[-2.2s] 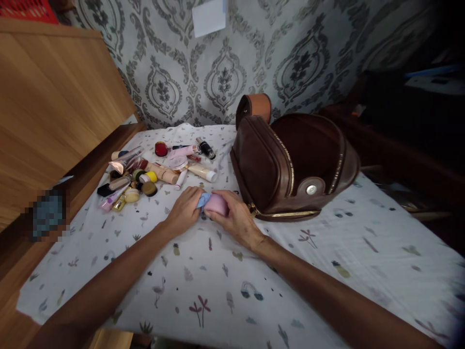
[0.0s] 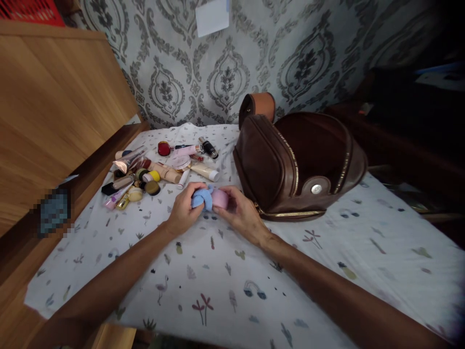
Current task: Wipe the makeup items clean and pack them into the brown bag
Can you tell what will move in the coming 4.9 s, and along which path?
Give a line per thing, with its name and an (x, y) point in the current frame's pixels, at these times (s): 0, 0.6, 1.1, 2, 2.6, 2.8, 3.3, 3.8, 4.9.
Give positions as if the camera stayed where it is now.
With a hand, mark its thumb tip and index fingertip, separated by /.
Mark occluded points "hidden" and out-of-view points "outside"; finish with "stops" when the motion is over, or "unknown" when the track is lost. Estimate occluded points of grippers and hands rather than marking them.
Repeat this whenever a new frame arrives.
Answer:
pink cosmetic bottle: (219, 199) (224, 203) (220, 205) (223, 200) (211, 205) (211, 206) (226, 188) (227, 193) (271, 162)
blue wiping cloth: (202, 199) (208, 205) (207, 204) (213, 203) (201, 194) (201, 196) (219, 201) (205, 201) (241, 211)
left hand: (201, 201)/(206, 188) (205, 208)/(215, 194) (206, 206)/(215, 194) (223, 216)/(218, 185) (207, 194)/(209, 190) (207, 197)/(209, 187) (215, 221)/(232, 217) (211, 208)/(214, 193) (255, 185)/(243, 195)
right hand: (215, 207)/(216, 191) (214, 208)/(216, 190) (210, 214)/(212, 194) (221, 192)/(215, 193) (214, 202)/(211, 199) (212, 204)/(211, 197) (230, 183)/(220, 193) (233, 182)/(220, 191) (262, 185)/(273, 135)

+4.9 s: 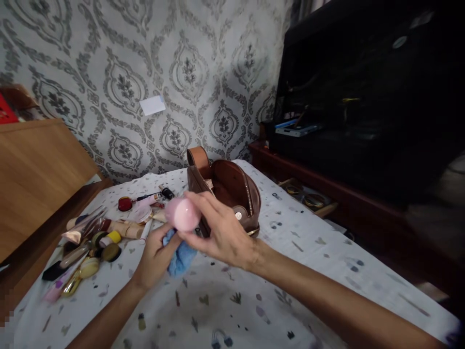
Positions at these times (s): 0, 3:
blue wiping cloth: (179, 255) (206, 227)
left hand: (185, 230)/(182, 239) (200, 221)/(212, 200)

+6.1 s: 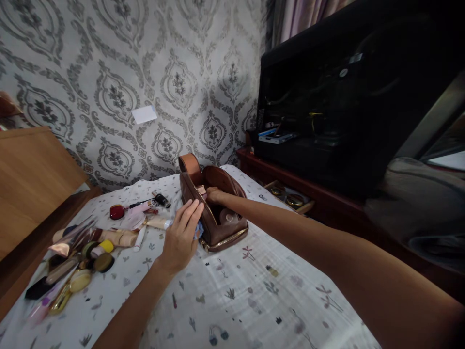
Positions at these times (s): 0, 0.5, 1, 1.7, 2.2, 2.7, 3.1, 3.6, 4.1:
blue wiping cloth: (199, 230) (197, 230) (157, 244) hidden hidden hidden (137, 243) (128, 234) (120, 226)
round pale pink compact: (134, 221) (134, 221) (134, 221) (135, 224) (136, 226) (143, 229) (157, 225) stops
left hand: (194, 224)/(206, 203) (194, 223)/(203, 207) (151, 232)/(158, 229) (136, 222)/(132, 223) (138, 229)/(137, 226) (140, 236)/(137, 232) (153, 229)/(148, 235) (118, 214)/(115, 206) (121, 211)/(121, 208)

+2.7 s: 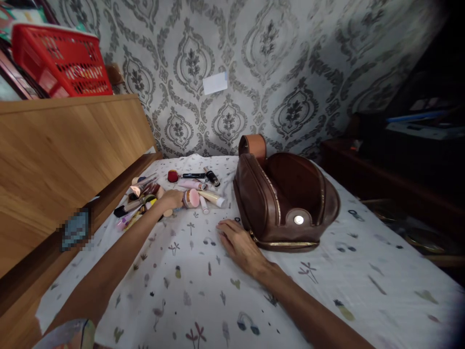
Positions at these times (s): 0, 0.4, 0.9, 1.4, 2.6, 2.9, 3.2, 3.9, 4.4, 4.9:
blue wiping cloth: hidden (186, 207) (179, 197) (174, 188) (184, 205) (192, 219) (192, 221) (205, 239) (199, 233) (197, 230)
red jar with gold lid: (173, 175) (173, 175) (175, 175) (176, 178) (191, 204) (202, 214) (205, 227) (206, 231) (206, 234) (205, 238)
round pale pink compact: (192, 198) (206, 199) stops
left hand: (188, 203)/(186, 199) (201, 201)/(195, 204) (174, 178)/(173, 171) (177, 176)/(177, 174) (190, 194)/(190, 198) (197, 201)/(198, 208) (204, 216)/(206, 221) (214, 240)/(219, 224) (206, 220)/(208, 226) (200, 214)/(202, 223)
right hand: (221, 234)/(214, 233) (220, 234)/(215, 236) (220, 233)/(215, 235) (220, 233)/(216, 236) (220, 234)/(215, 237) (221, 234)/(215, 237) (215, 242)/(213, 219) (210, 240)/(210, 228) (209, 246)/(207, 229) (210, 249)/(203, 231)

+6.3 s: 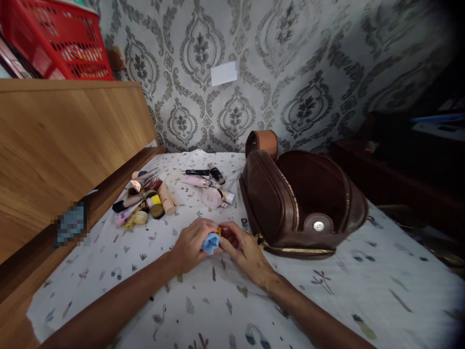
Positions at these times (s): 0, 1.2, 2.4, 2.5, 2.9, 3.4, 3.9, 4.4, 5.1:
blue wiping cloth: (211, 243) (211, 240) (207, 238) (206, 235) (209, 248) (214, 253) (203, 237) (206, 232) (202, 235)
left hand: (222, 249)/(219, 232) (216, 245)/(219, 223) (218, 247)/(217, 222) (217, 245)/(215, 222) (212, 243)/(222, 236) (214, 247)/(223, 244) (206, 232)/(213, 228) (217, 232)/(217, 217) (212, 225)/(208, 227)
right hand: (217, 235)/(216, 231) (219, 237)/(221, 227) (221, 238)/(219, 227) (222, 236)/(220, 224) (221, 232)/(222, 227) (230, 225)/(224, 226) (236, 219)/(226, 227) (227, 230)/(227, 219) (217, 241)/(225, 225)

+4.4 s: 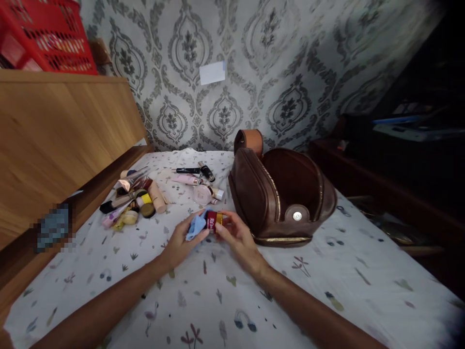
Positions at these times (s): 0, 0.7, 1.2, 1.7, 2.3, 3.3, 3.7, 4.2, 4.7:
blue wiping cloth: (196, 227) (193, 231) (200, 243) (207, 253) (203, 244) (201, 235) (188, 238) (197, 236) (186, 236)
red jar with gold lid: (214, 221) (216, 226) (221, 232) (219, 238) (218, 232) (207, 250) (205, 239) (212, 233) (215, 235)
left hand: (207, 227)/(207, 212) (202, 220)/(198, 222) (210, 241)/(217, 231) (213, 253)/(221, 227) (205, 240)/(207, 231) (207, 233)/(208, 222) (197, 216)/(205, 226) (213, 244)/(209, 229) (206, 238)/(204, 225)
right hand: (216, 224)/(216, 214) (207, 234)/(215, 219) (208, 238)/(211, 223) (212, 245)/(206, 228) (209, 241)/(210, 223) (206, 255)/(197, 239) (202, 250)/(201, 226) (207, 244)/(206, 220) (207, 255)/(209, 218)

